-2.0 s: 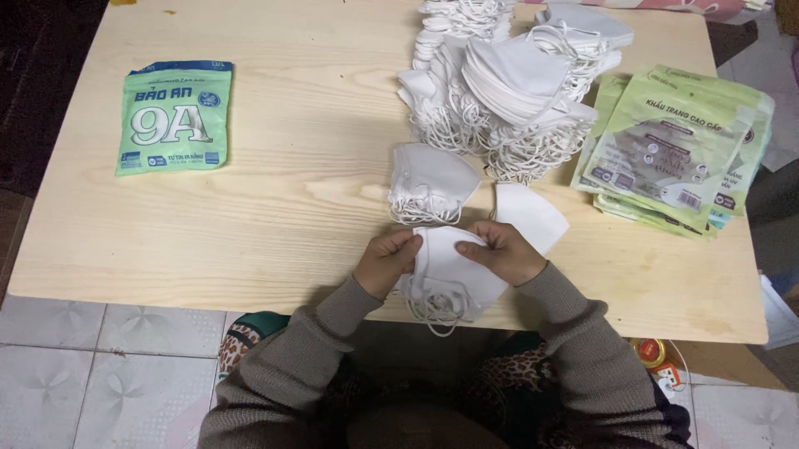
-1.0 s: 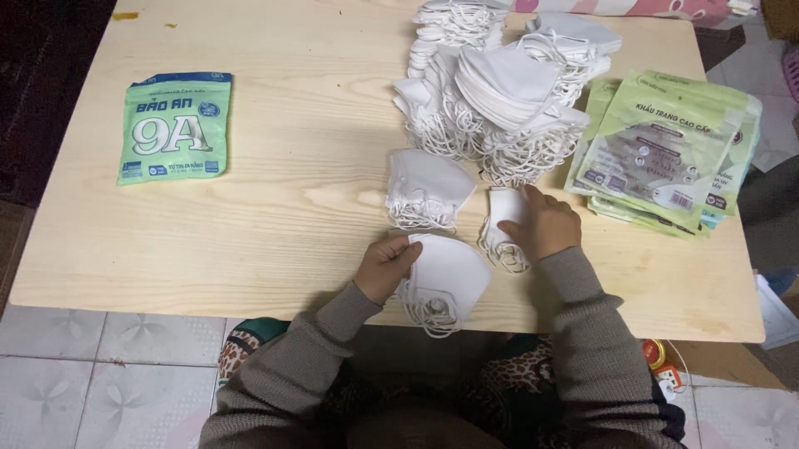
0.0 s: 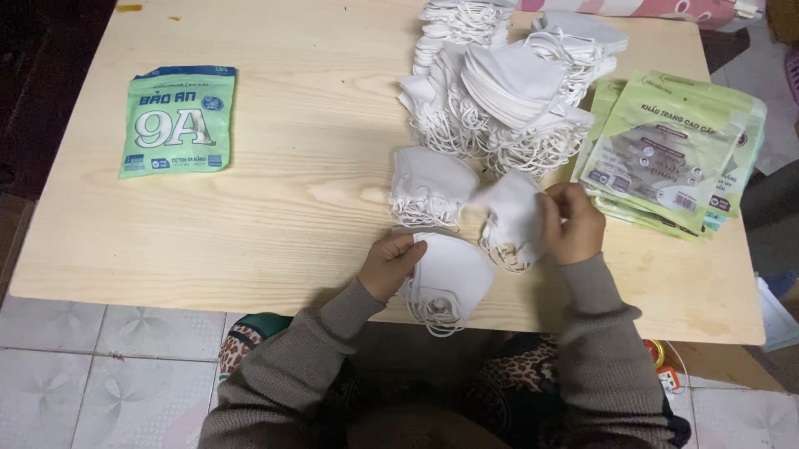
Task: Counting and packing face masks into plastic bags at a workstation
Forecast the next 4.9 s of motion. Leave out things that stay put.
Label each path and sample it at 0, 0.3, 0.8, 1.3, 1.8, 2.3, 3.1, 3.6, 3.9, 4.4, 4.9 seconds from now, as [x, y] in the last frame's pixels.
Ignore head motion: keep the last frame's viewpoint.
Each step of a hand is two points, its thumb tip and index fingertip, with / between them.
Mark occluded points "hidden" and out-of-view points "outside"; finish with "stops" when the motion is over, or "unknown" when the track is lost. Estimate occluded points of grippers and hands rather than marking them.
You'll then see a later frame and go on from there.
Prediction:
stack of white face masks: [448, 278] [444, 285] [437, 286] [449, 281] [451, 278] [452, 279] [452, 280] [433, 286] [449, 282] stops
white face mask: [514, 215] [491, 253] [492, 277] [465, 269] hidden hidden hidden hidden hidden hidden hidden
white face mask: hidden [521, 212] [521, 212] [521, 212] [521, 212] [521, 212] [518, 221] [483, 265] [465, 270] hidden hidden
right hand: [543, 196]/[547, 194] [496, 235]/[496, 229] [476, 250]/[475, 246] [464, 246]/[464, 238] [513, 221]/[528, 191] [513, 222]/[529, 193] [536, 207]/[539, 197] [477, 245]/[477, 238] [462, 254]/[464, 248] [514, 224]/[533, 196] [530, 201]/[537, 197]

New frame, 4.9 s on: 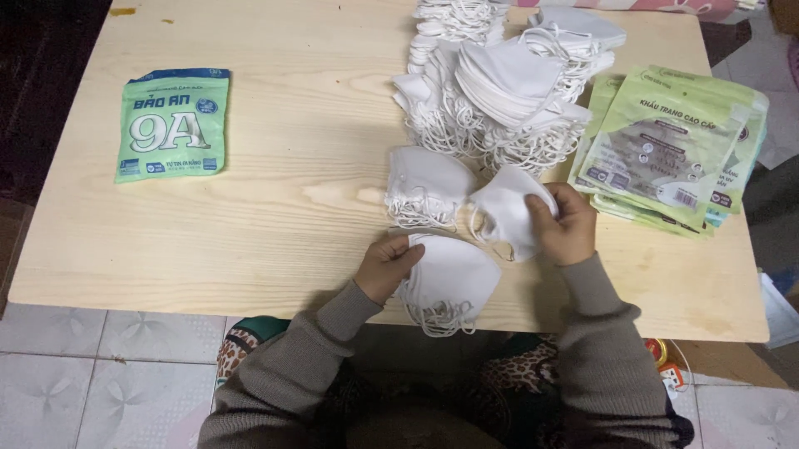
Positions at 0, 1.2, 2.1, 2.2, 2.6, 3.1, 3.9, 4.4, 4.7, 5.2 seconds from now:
white face mask: [512, 210] [456, 280] hidden hidden hidden hidden hidden hidden hidden hidden
white face mask: hidden [523, 230] [510, 218] [510, 219] [514, 240] [449, 275] hidden hidden hidden hidden
white face mask: hidden hidden hidden hidden hidden [521, 218] [507, 222] [459, 265] [444, 266] [426, 241]
left hand: [415, 251]/[419, 247] [418, 258]/[423, 251] [419, 255]/[427, 245] [420, 254]/[429, 245] [420, 253]/[429, 245] [417, 244]/[416, 256] [417, 243]/[425, 235] [410, 240]/[421, 238] [416, 242]/[426, 234] [384, 227]/[395, 219]

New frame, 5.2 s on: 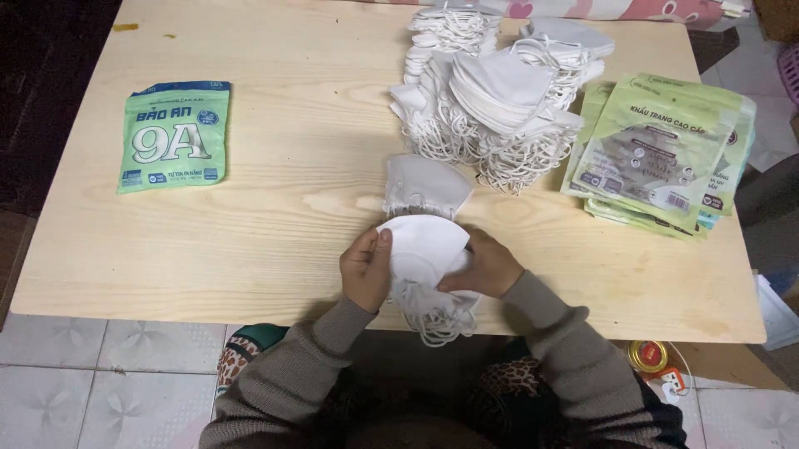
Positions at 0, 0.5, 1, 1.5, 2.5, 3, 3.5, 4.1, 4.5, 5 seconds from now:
stack of white face masks: [443, 297] [495, 251] [506, 212] [495, 208] stops
white face mask: [424, 247] [405, 233] [434, 256] [435, 262] hidden hidden hidden hidden hidden hidden
white face mask: hidden hidden hidden hidden [518, 207] [518, 207] [490, 252] [445, 271] hidden hidden
left hand: [383, 234]/[394, 227] [366, 231]/[376, 224] [396, 242]/[406, 238] [397, 248]/[405, 246] [407, 246]/[418, 243] [402, 245]/[411, 243] stops
right hand: [433, 290]/[444, 229] [502, 250]/[513, 221] [513, 212]/[543, 177] [528, 200]/[529, 196] [445, 247]/[444, 241] [519, 207]/[541, 178] [504, 223]/[512, 213] [450, 249]/[454, 244] [499, 208]/[509, 195] [517, 212]/[529, 195]

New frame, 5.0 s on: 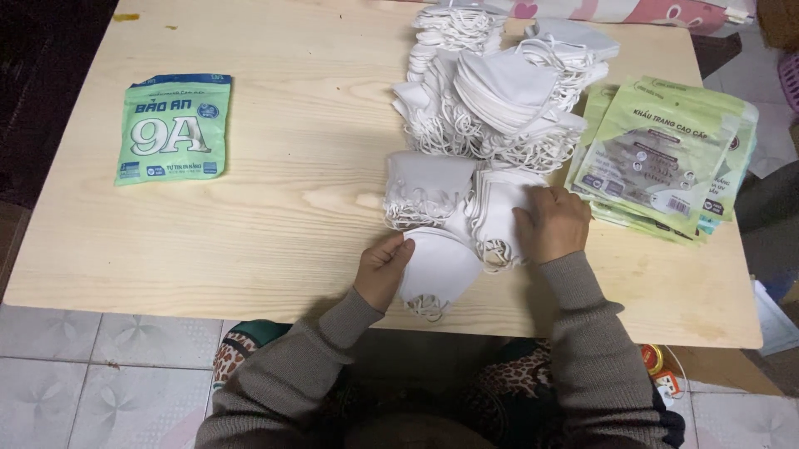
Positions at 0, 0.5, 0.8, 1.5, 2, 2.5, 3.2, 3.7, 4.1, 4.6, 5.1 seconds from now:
small stack of white face masks: [439, 267] [435, 267] [438, 275] [442, 270] [441, 270] [439, 270] [433, 280] [441, 285] [443, 276] [441, 276] [442, 284]
white face mask: [509, 212] [503, 247] [453, 269] hidden hidden hidden hidden hidden hidden hidden hidden
white face mask: hidden hidden [513, 208] [513, 208] [507, 215] [504, 240] [459, 280] [451, 283] hidden hidden hidden
white face mask: hidden hidden hidden hidden hidden hidden [519, 208] [519, 208] [507, 212] [499, 231] [449, 281]
left hand: [402, 243]/[410, 238] [400, 244]/[407, 240] [401, 243]/[408, 238] [402, 247]/[408, 242] [403, 247]/[408, 242] [401, 245]/[406, 240] [414, 247]/[421, 239] [426, 254]/[430, 240] [411, 254]/[413, 239] [417, 259]/[429, 249] [429, 257]/[430, 245]
right hand: [518, 212]/[532, 196] [516, 219]/[523, 212] [462, 245]/[463, 237] [503, 210]/[518, 190] [518, 209]/[525, 203] [496, 222]/[508, 204] [450, 251]/[454, 242] [441, 250]/[446, 238] [509, 217]/[527, 192] [514, 216]/[525, 209] [448, 260]/[453, 249]

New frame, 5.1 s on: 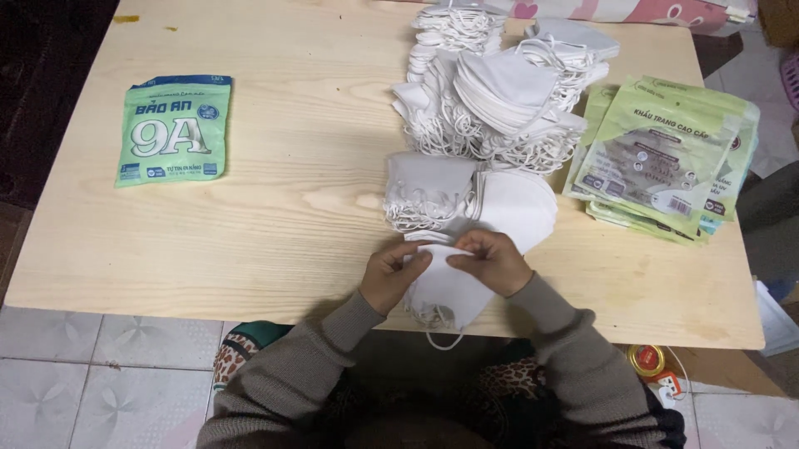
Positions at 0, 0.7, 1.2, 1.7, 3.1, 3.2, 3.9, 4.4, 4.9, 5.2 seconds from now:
white face mask: [519, 208] [508, 211] [507, 230] [451, 275] hidden hidden hidden hidden hidden hidden
white face mask: hidden hidden hidden [520, 206] [503, 220] [504, 216] [447, 272] hidden hidden hidden
left hand: [429, 258]/[431, 246] [419, 250]/[424, 247] [413, 248]/[419, 253] [415, 241]/[425, 247] [412, 248]/[420, 252] [411, 245]/[419, 249] [412, 242]/[422, 244] [418, 246]/[429, 249] [422, 247]/[431, 246] [415, 254]/[424, 253]
right hand: [449, 261]/[454, 250] [508, 218]/[525, 197] [519, 222]/[530, 210] [446, 261]/[451, 253] [522, 211]/[533, 204] [527, 208]/[537, 202] [454, 255]/[459, 249] [435, 251]/[426, 234] [437, 252]/[426, 238] [500, 209]/[504, 192]

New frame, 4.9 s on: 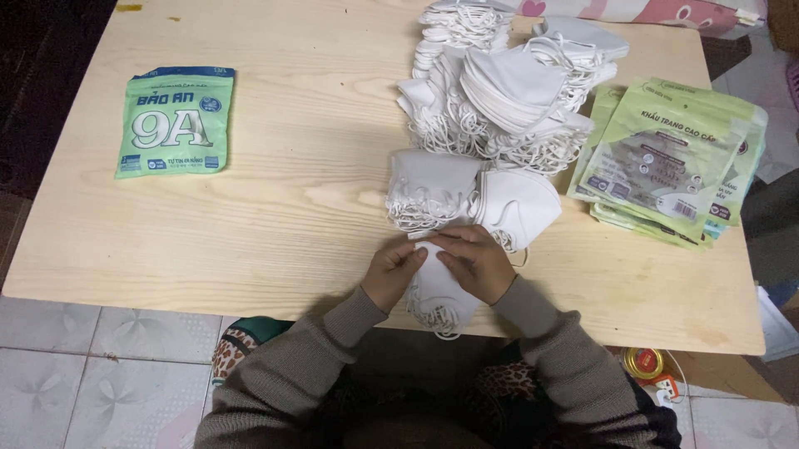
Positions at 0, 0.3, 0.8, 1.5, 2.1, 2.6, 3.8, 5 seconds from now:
small stack of white face masks: [442, 284] [449, 282] [447, 279] [429, 273] [440, 274] [444, 271] [440, 278] [438, 275]
white face mask: [523, 207] [523, 207] [510, 210] [480, 275] [438, 275] hidden hidden hidden
white face mask: hidden hidden hidden [519, 201] [519, 201] [507, 206] [449, 276] hidden
white face mask: hidden hidden hidden hidden hidden hidden [518, 206] [491, 248]
left hand: [425, 246]/[434, 245] [417, 253]/[426, 251] [420, 243]/[429, 234] [403, 243]/[413, 238] [414, 239]/[425, 231] [410, 238]/[421, 232] [415, 241]/[427, 236] [407, 243]/[416, 242]
right hand: [440, 251]/[430, 237] [505, 208]/[510, 191] [527, 201]/[533, 188] [488, 237]/[491, 229] [458, 240]/[463, 232] [512, 210]/[529, 186] [450, 259]/[453, 252] [499, 231]/[505, 218]

